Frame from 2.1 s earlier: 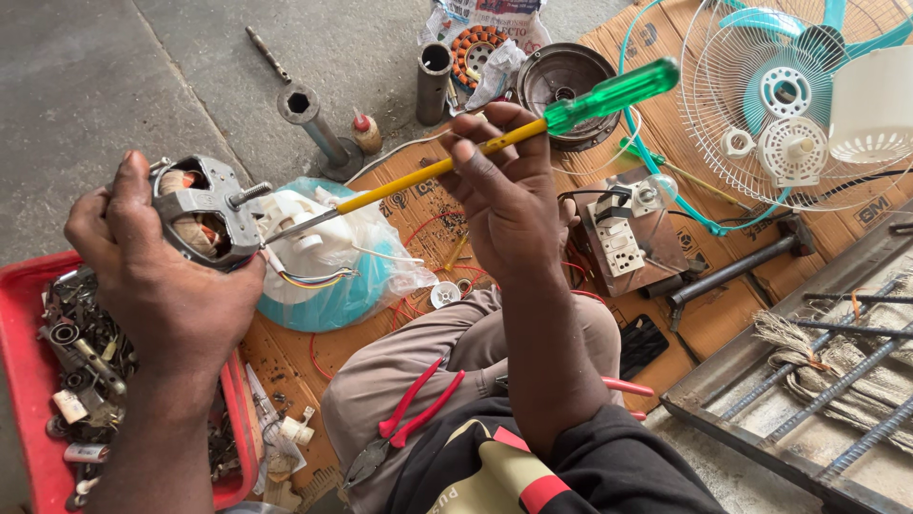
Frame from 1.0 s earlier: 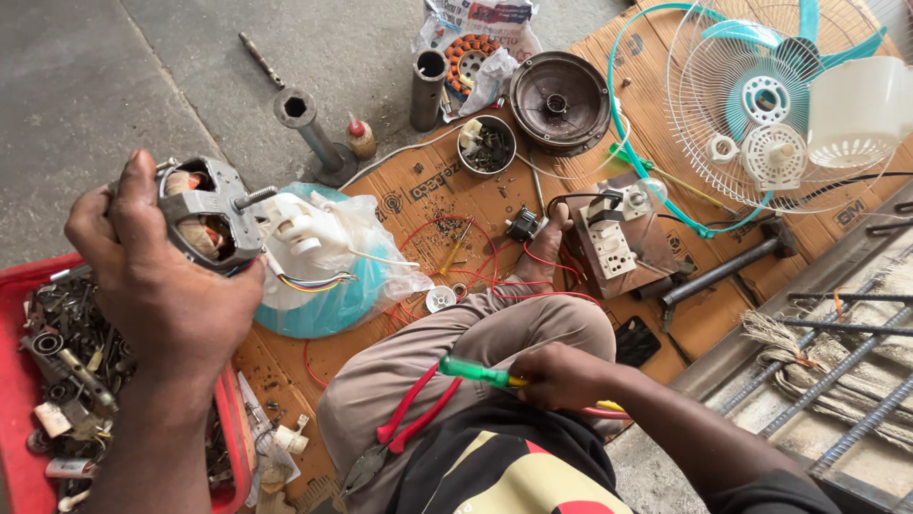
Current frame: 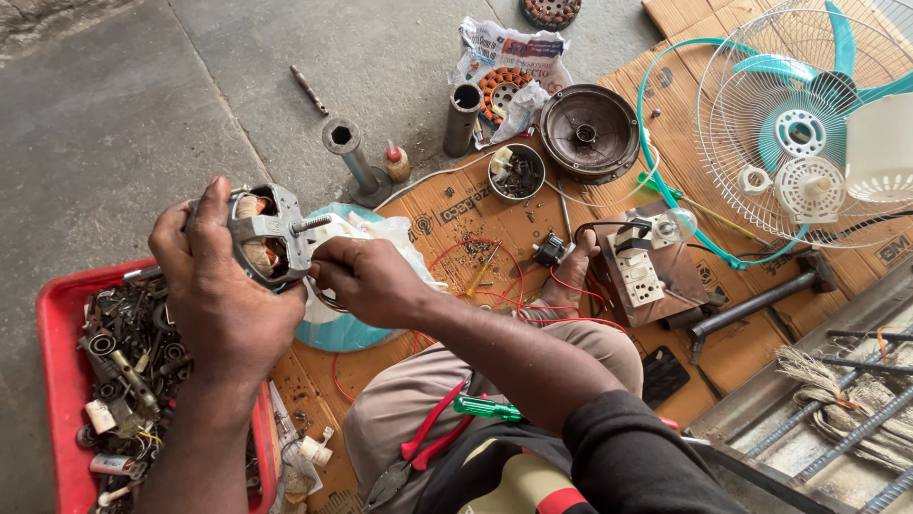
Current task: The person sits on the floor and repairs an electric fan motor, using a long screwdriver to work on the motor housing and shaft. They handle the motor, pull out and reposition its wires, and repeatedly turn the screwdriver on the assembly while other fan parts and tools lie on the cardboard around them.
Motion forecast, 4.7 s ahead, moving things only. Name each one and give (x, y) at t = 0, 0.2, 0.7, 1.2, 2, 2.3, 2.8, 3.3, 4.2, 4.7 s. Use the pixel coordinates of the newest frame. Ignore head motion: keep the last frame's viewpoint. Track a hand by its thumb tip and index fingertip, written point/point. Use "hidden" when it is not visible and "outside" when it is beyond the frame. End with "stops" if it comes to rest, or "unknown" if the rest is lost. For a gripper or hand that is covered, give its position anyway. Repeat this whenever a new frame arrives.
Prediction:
metal fan motor with copper windings: (250, 238) (253, 240) (237, 242) (217, 250) (206, 274) (196, 277) (185, 283) (187, 242) (180, 247) (176, 251)
gray metal motor end cover: (278, 234) (282, 237) (264, 234) (245, 255) (241, 282) (230, 284) (214, 290) (209, 255) stops
left hand: (299, 268)/(214, 184) (301, 262)/(216, 182) (301, 257)/(195, 183) (267, 272)/(155, 195) (296, 322)/(165, 213) (283, 310)/(149, 221) (277, 310)/(141, 225) (265, 277)/(164, 211) (261, 275)/(158, 220) (261, 271)/(141, 215)
right hand: (315, 269)/(312, 271) (330, 263)/(327, 263) (413, 151)/(393, 151) (213, 206)/(212, 194) (240, 239)/(260, 236) (270, 256)/(284, 262) (210, 267)/(236, 249) (242, 234)/(243, 218) (213, 214)/(230, 212) (200, 221)/(224, 219)

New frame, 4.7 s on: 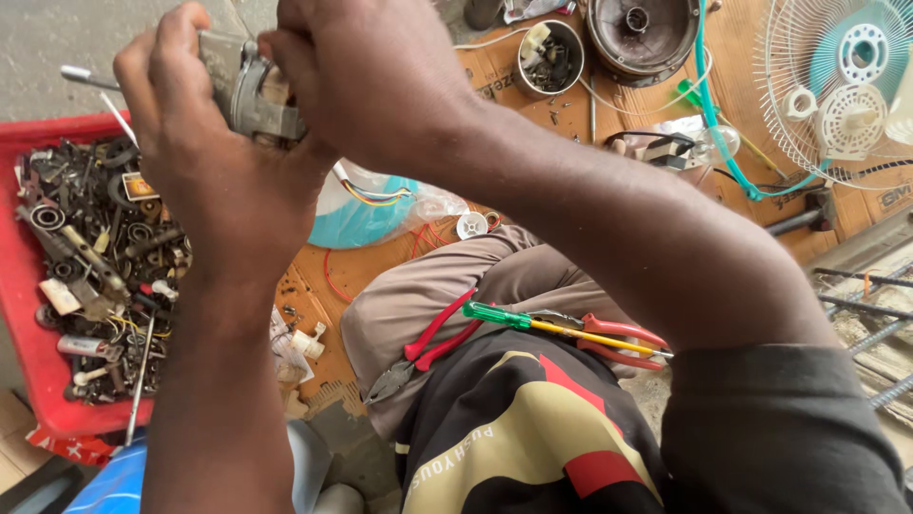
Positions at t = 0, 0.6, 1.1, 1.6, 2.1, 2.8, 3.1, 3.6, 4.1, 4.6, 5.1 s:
metal fan motor with copper windings: (235, 86) (243, 93) (252, 93) (254, 90) (251, 71) outside outside (270, 2) (273, 20) (279, 26) (286, 18)
gray metal motor end cover: (271, 97) (276, 105) (289, 100) (288, 97) (289, 74) outside outside outside (310, 14) (311, 19) (324, 6)
left hand: (342, 129)/(194, 19) (353, 110)/(194, 29) (368, 115)/(202, 23) (355, 111)/(193, 5) (364, 95)/outside outside outside outside outside outside unknown
right hand: (264, 46)/(291, 49) (275, 61)/(308, 55) (323, 77)/(318, 47) (307, 53)/(316, 46) (374, 57)/(400, 48) (510, 151)/(522, 138) outside (332, 90)/outside (320, 118)/outside (308, 116)/outside (517, 162)/(522, 157)

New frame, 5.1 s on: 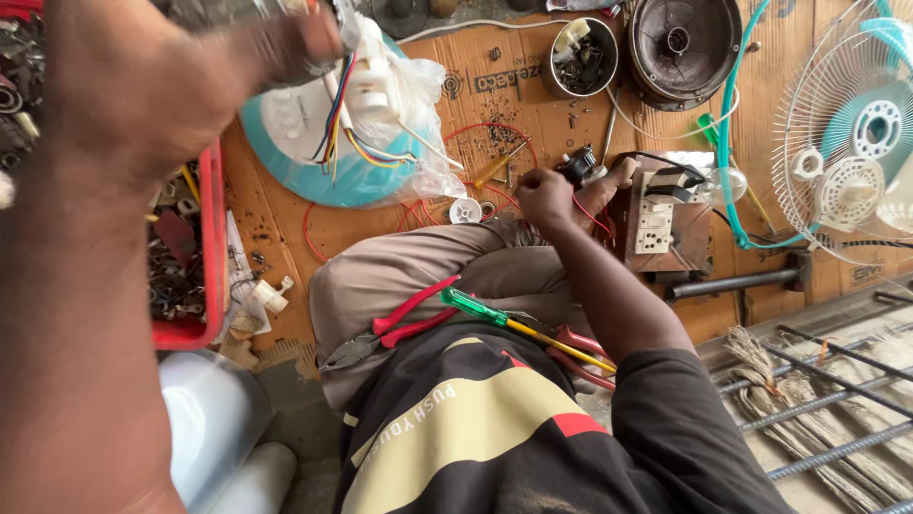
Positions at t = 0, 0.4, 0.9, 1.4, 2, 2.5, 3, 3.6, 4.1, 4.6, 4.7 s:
metal fan motor with copper windings: outside outside outside outside outside outside outside outside outside (246, 46) (245, 56)
gray metal motor end cover: outside outside outside outside outside outside outside outside outside (300, 60) (303, 75)
small yellow screwdriver: (498, 164) (519, 143) (501, 113) (384, 148) (364, 90) (355, 76) (350, 72) (354, 49) (447, 169) (526, 248) (526, 248)
right hand: (503, 167)/(510, 163) (482, 135)/(497, 137) (508, 134)/(509, 98) (396, 171)/(388, 130) (378, 116)/(366, 70) (378, 94)/(366, 57) (375, 98)/(361, 64) (402, 66)/(377, 44) (459, 127)/(441, 105) (469, 114)/(459, 106) (429, 14)/(421, 5)

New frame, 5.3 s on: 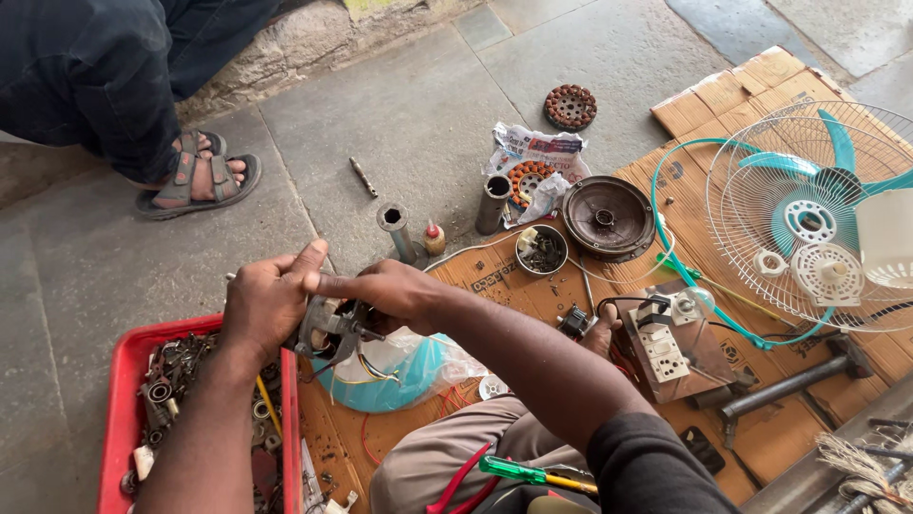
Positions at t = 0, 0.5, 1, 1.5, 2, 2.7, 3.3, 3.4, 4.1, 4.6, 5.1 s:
metal fan motor with copper windings: (321, 326) (313, 311) (323, 304) (337, 280) (334, 281) (324, 283) (325, 286) (329, 282) (307, 283) (321, 272) (315, 269)
gray metal motor end cover: (340, 328) (340, 313) (355, 309) (376, 268) (377, 263) (377, 272) (388, 276) (394, 267) (363, 281) (442, 320) (455, 372)
left hand: (318, 248)/(317, 278) (304, 245)/(312, 268) (303, 237)/(306, 268) (294, 226)/(304, 254) (294, 231)/(294, 244) (292, 231)/(303, 258) (293, 231)/(303, 261) (292, 231)/(303, 260) (275, 237)/(282, 261) (293, 243)/(297, 265) (302, 249)/(303, 269)
right hand: (314, 290)/(343, 320) (307, 299)/(337, 320) (329, 297)/(342, 279) (389, 327)/(390, 259) (367, 331)/(380, 304) (311, 265)/(330, 274) (326, 247)/(340, 266) (336, 236)/(342, 273) (391, 232)/(376, 241) (441, 279)/(425, 252) (439, 315)/(440, 317)

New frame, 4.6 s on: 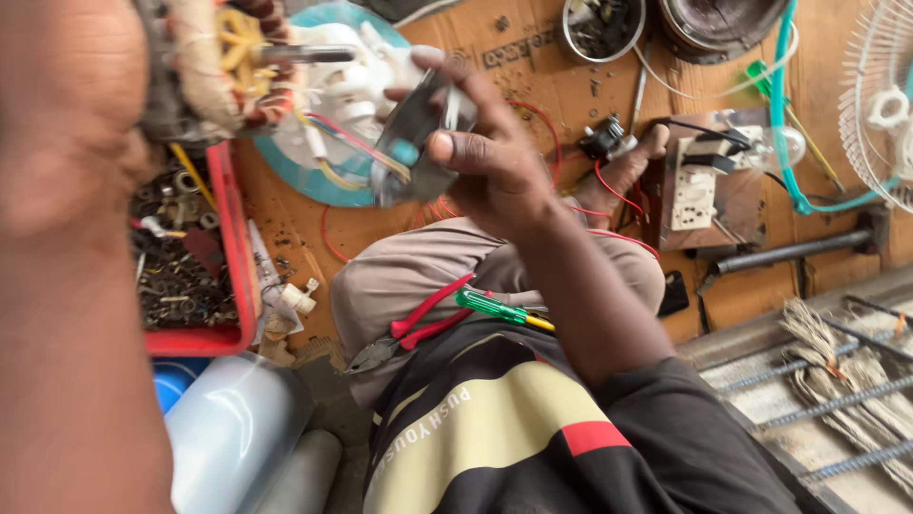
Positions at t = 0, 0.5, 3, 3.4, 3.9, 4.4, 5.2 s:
metal fan motor with copper windings: (207, 60) (193, 50) (203, 3) outside outside (244, 7) (239, 40)
gray metal motor end cover: (424, 138) (429, 189) (459, 177) stops
left hand: outside/(154, 35) (150, 3)/(171, 43) outside outside outside outside outside
right hand: (434, 134)/(411, 56) (420, 139)/(422, 134) outside outside outside (449, 13)/outside (309, 65)/outside

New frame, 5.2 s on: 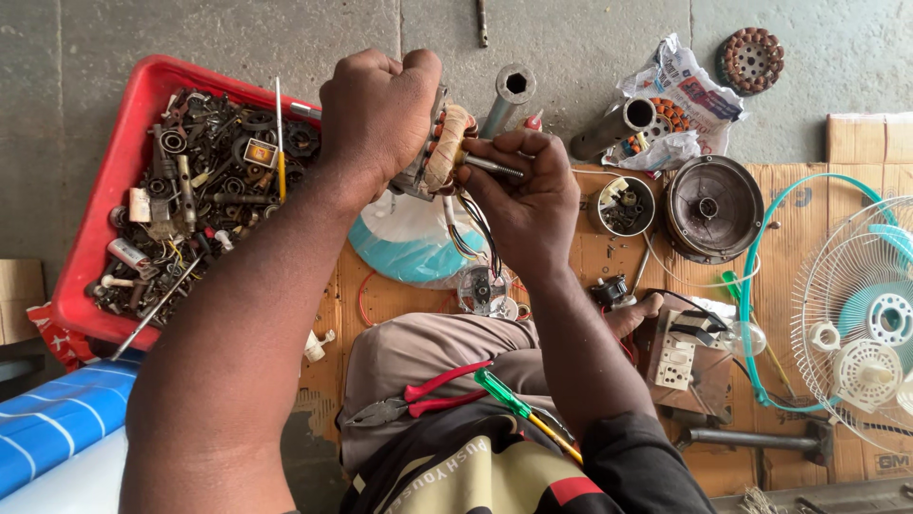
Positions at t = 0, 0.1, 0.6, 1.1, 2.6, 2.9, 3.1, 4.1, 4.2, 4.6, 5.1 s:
metal fan motor with copper windings: (437, 147) (434, 146) (429, 149) (422, 194) (410, 148) (407, 151) (395, 155) (391, 166) (392, 167) (396, 156) (416, 168)
gray metal motor end cover: (484, 288) (484, 288) (484, 288) (484, 288) (458, 291) (456, 294) (456, 294) (594, 303) (678, 313) (741, 326) (827, 345)
left hand: (422, 60)/(411, 93) (420, 59)/(410, 92) (406, 59)/(397, 97) (433, 106)/(383, 124) (482, 216)/(499, 206) (486, 218)/(499, 204) (484, 214)/(491, 202) (485, 218)/(489, 204) (485, 218)/(488, 205) (493, 212)/(496, 200) (513, 215)/(514, 203)
right hand: (470, 173)/(501, 145) (468, 176)/(498, 141) (531, 221)/(521, 214) (499, 266)/(484, 263) (465, 317)/(520, 288) (495, 309)/(511, 293) (504, 305)/(505, 293) (755, 359)/(688, 295) (868, 419)/(807, 326) outside (908, 433)/outside

